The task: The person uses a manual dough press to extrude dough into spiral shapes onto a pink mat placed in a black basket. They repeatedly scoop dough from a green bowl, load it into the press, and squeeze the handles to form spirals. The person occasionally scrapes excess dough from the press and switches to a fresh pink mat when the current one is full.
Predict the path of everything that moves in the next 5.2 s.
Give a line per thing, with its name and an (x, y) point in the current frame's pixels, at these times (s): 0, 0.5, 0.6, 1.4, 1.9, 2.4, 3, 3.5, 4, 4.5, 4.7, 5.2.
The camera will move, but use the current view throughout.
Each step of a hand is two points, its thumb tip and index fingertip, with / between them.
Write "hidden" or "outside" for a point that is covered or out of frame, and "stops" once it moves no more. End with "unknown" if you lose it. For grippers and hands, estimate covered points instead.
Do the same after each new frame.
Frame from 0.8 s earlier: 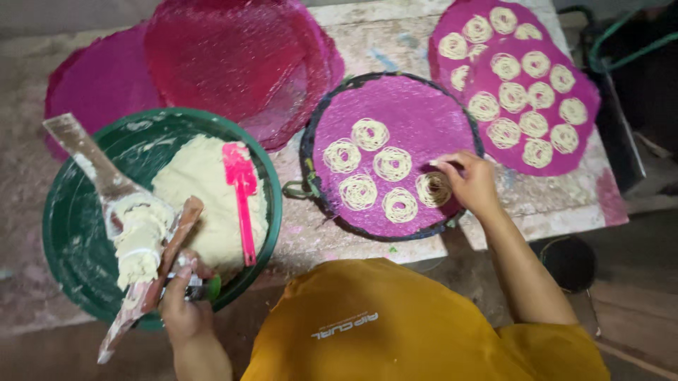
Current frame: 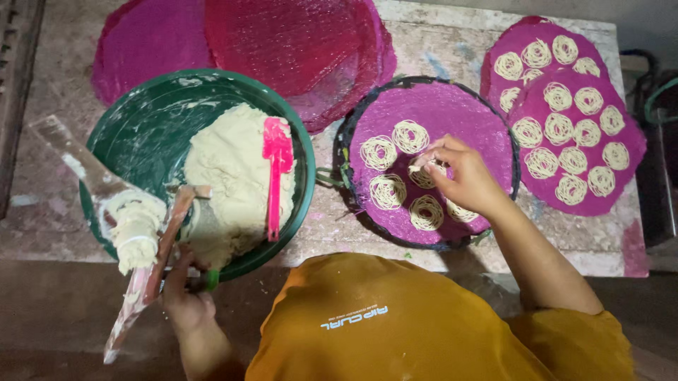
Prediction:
wooden dough press: (140, 238) (138, 213) (130, 210) (141, 215) (139, 204) (178, 213) (148, 186) (139, 173) (190, 205) (183, 209) (161, 207) (86, 182)
flat wooden stick: (193, 192) (193, 192) (196, 189) (235, 178) (246, 241) (226, 190) (157, 183) (204, 196) (202, 206) (201, 216) (200, 220) (207, 218)
left hand: (192, 266)/(190, 253) (183, 230)/(170, 222) (165, 222)/(148, 216) (172, 218)/(151, 213) (176, 214)/(154, 209) (205, 218)/(174, 182) (177, 192)/(140, 175) (172, 191)/(136, 168) (220, 212)/(197, 178) (220, 221)/(194, 188) (179, 219)/(141, 195) (140, 202)/(124, 192)
right hand: (427, 169)/(423, 162) (252, 192)/(245, 181) (235, 195)/(224, 181) (273, 171)/(263, 163) (293, 234)/(270, 227) (264, 176)/(267, 172) (236, 188)/(200, 170) (241, 194)/(217, 179) (242, 222)/(226, 210) (223, 225)/(212, 216) (263, 200)/(248, 195) (255, 217)/(239, 212)

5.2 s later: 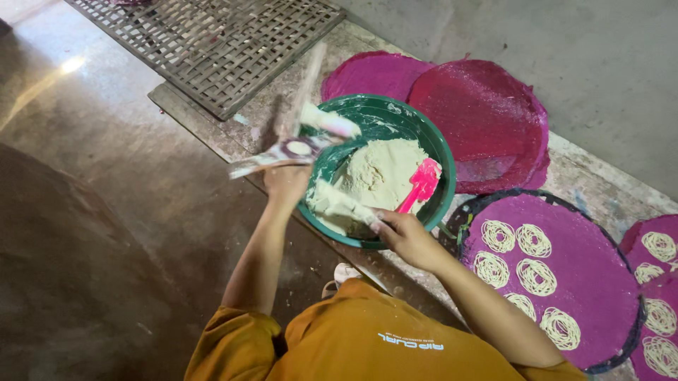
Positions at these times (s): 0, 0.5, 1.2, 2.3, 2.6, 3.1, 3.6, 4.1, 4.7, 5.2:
wooden dough press: (299, 138) (459, 224) (525, 278) (607, 331) (575, 316) (550, 297) (531, 278) (531, 266) (537, 261) (589, 291)
flat wooden stick: (347, 205) (355, 189) stops
black basket lined with pink mat: (549, 280) (549, 280) (549, 280) (513, 272) (531, 272) (543, 269) stops
left hand: (314, 169)/(310, 157) (411, 261)/(425, 245) (496, 302)/(506, 284) (443, 282)/(430, 251) (461, 278)/(442, 236) (499, 224)/(519, 215) (471, 204)/(487, 208) (479, 195)/(490, 200) (460, 272)/(467, 255) (466, 286)/(466, 271)
right hand: (380, 227)/(368, 217) (535, 196)/(543, 126) (567, 366)/(572, 286) outside/(568, 346) outside/(553, 338) (605, 340)/(547, 352) (567, 317)/(546, 347) (561, 307)/(551, 328) (568, 307)/(537, 301) (619, 350)/(568, 309)

